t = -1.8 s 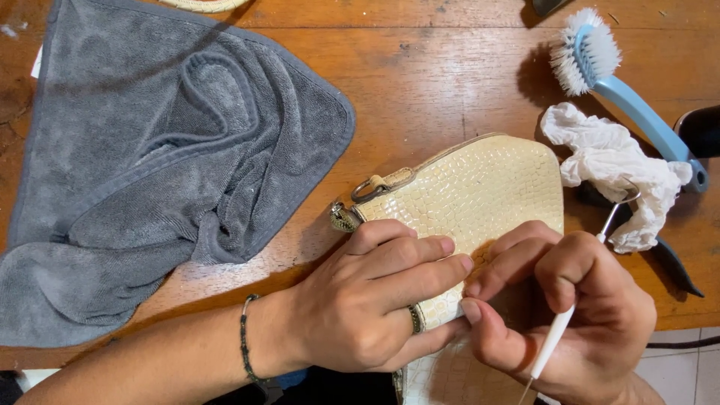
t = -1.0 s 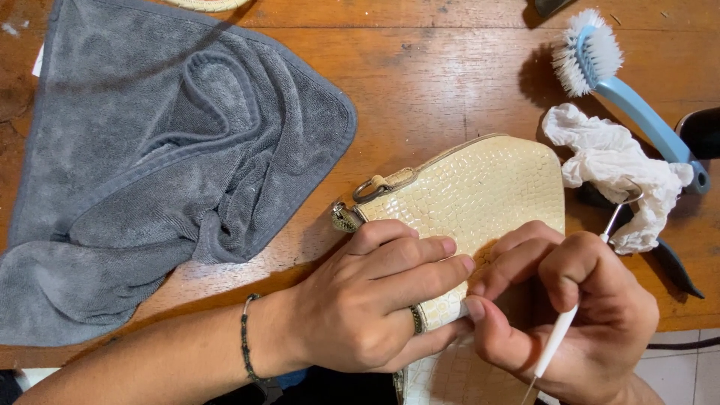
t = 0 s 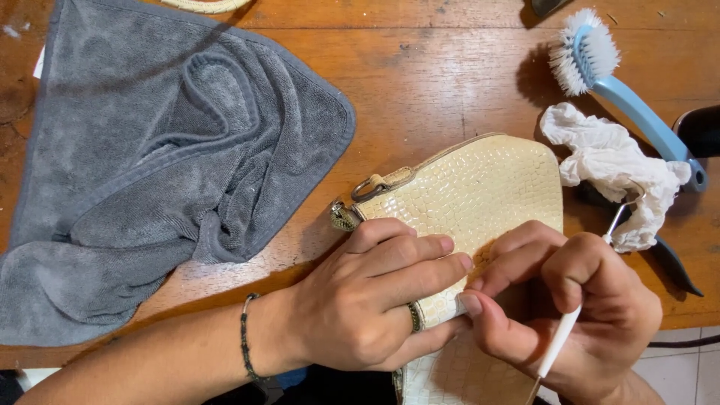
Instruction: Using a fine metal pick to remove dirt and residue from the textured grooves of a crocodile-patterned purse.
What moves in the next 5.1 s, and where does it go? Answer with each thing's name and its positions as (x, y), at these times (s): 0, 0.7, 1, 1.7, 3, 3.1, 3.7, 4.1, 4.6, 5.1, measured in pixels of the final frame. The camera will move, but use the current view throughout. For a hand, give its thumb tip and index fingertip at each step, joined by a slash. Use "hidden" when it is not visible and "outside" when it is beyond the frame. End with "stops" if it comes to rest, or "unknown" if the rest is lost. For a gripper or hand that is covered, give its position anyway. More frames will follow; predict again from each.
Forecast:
cream crocodile-patterned purse: (470, 270) (472, 270) (477, 269) (479, 270) (478, 273) (479, 273) (478, 272) (478, 272) (479, 273) (476, 284)
white-handled metal pick: (574, 306) (613, 274) (615, 270) (599, 277) (597, 277) (598, 278) (597, 278) (597, 277) (610, 291) outside
left hand: (472, 321)/(393, 322) (479, 324)/(388, 324) (482, 325)/(454, 295) (483, 323)/(455, 297) (482, 322)/(467, 284) (481, 321)/(462, 287) (481, 323)/(464, 287) (481, 323)/(458, 293) (481, 323)/(462, 290) (477, 323)/(400, 322)
right hand: (469, 301)/(566, 310) (597, 312)/(609, 271) (577, 281)/(631, 262) (553, 289)/(610, 286) (554, 291)/(608, 292) (553, 290)/(608, 294) (552, 292)/(610, 295) (552, 291)/(609, 296) (584, 316)/(629, 283) outside/(557, 400)

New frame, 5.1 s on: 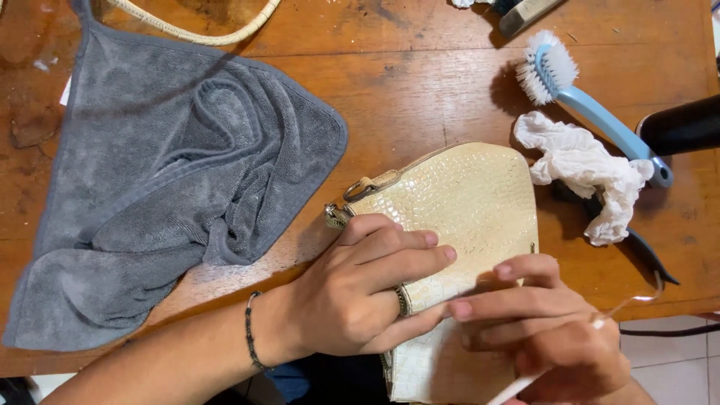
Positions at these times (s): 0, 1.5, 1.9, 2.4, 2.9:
white-handled metal pick: (540, 371) (565, 261) stops
left hand: (458, 304)/(390, 308) (466, 306)/(406, 309) (465, 307)/(407, 307) (467, 307)/(391, 312) (466, 305)/(409, 305)
right hand: (532, 399)/(531, 369) (512, 282)/(545, 281) stops

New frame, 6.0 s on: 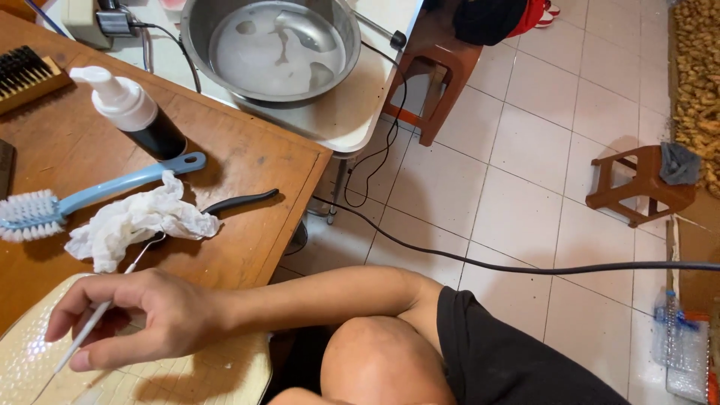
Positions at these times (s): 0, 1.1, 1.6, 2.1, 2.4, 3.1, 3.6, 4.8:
cream crocodile-patterned purse: hidden hidden outside outside outside (33, 395) outside (17, 403)
white-handled metal pick: (99, 313) (66, 332) (87, 306) (79, 300) (29, 317) (39, 334) (63, 335) (83, 332)
right hand: (81, 365)/(57, 338) (59, 367)/(47, 344) (78, 327)/(65, 325) (64, 329)/(65, 307) (30, 353)/(40, 335) (44, 366)/(39, 360) (78, 378)/(62, 372) (96, 391)/(79, 377)

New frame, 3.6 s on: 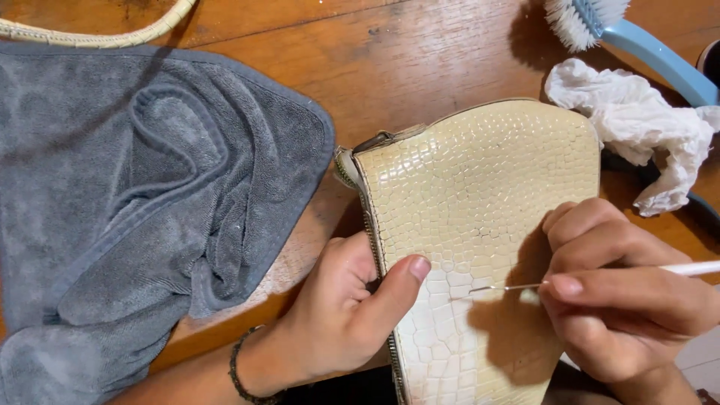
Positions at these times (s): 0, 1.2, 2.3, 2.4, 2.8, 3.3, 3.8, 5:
white-handled metal pick: (636, 273) (612, 267) (602, 270) (602, 271) (601, 269) (600, 270) (600, 271) (642, 253)
left hand: (425, 260)/(456, 240) (426, 267)/(442, 260) (424, 270)/(425, 281) (424, 270)/(442, 252) (425, 273)/(434, 263) (422, 269)/(444, 245) (422, 267)/(446, 247) (431, 296)/(441, 243)
right hand: (555, 298)/(559, 282) (511, 298)/(527, 279) (507, 298)/(522, 278) (507, 298)/(519, 281) (507, 299)/(520, 278) (508, 299)/(518, 279) (511, 304)/(519, 280) (575, 282)/(600, 275)

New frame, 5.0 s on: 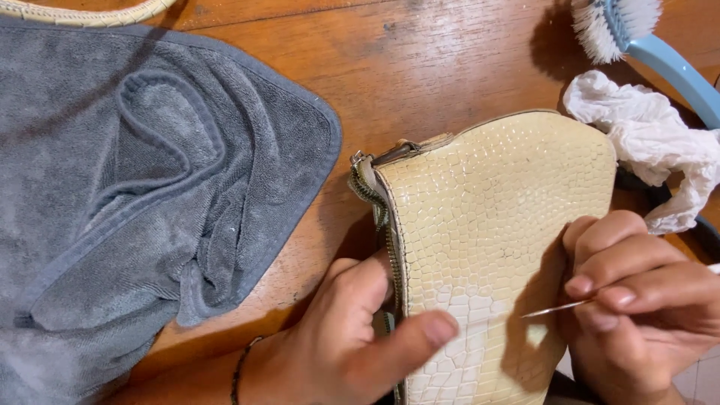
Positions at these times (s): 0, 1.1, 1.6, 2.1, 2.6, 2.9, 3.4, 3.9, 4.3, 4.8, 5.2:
white-handled metal pick: (664, 283) (616, 313) stops
left hand: (444, 320)/(449, 257) (431, 295)/(380, 329) (431, 297)/(377, 327) (430, 296)/(377, 334) (437, 310)/(377, 335) (435, 312)/(380, 335) (437, 309)/(375, 335) (437, 311)/(373, 335) (436, 308)/(375, 335) (438, 311)/(371, 335) (439, 313)/(378, 336)
right hand: (590, 308)/(617, 303) (521, 344)/(528, 329) (519, 342)/(525, 325) (520, 338)/(525, 318) (531, 341)/(535, 317) (532, 341)/(536, 320) (532, 346)/(536, 325) (534, 340)/(536, 319) (537, 347)/(535, 322) (532, 339)/(535, 324) (533, 352)/(536, 332)

